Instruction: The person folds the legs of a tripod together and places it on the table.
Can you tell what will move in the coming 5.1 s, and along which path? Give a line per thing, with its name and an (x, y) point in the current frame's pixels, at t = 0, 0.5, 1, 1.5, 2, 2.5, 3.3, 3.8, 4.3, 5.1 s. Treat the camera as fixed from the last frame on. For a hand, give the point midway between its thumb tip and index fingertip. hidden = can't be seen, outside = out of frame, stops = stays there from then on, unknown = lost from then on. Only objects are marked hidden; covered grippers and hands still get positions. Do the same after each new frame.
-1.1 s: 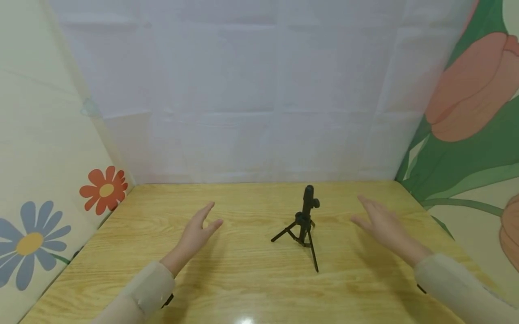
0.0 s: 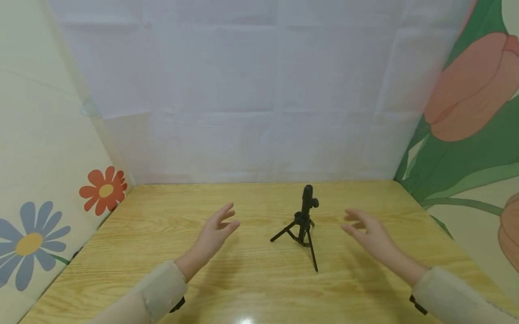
left hand: (227, 213) (242, 216) (253, 217) (263, 215) (273, 213) (279, 207) (296, 196) (303, 192) stops
right hand: (335, 218) (327, 224) (319, 230) (312, 234) (307, 237) (303, 238) (301, 239) stops

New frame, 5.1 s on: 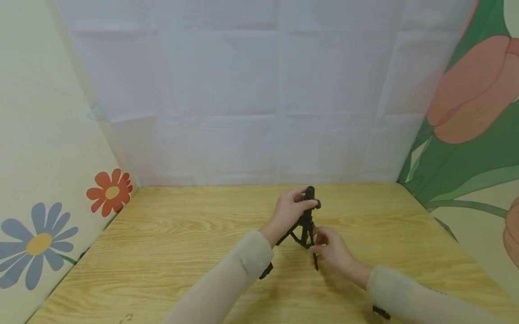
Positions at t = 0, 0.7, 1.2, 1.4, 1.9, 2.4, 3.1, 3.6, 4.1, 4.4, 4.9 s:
left hand: (307, 193) (307, 193) (306, 193) (306, 193) (305, 192) (305, 192) (305, 194) (298, 192) (297, 191) (298, 191) (292, 191)
right hand: (302, 243) (301, 244) (301, 244) (301, 244) (300, 241) (299, 239) (302, 231) (297, 234) (294, 237) stops

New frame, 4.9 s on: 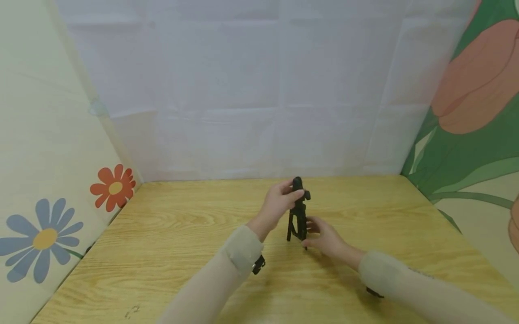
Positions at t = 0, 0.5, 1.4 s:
small black tripod: (299, 212) (290, 211) (281, 215)
left hand: (294, 185) (279, 185) (258, 202)

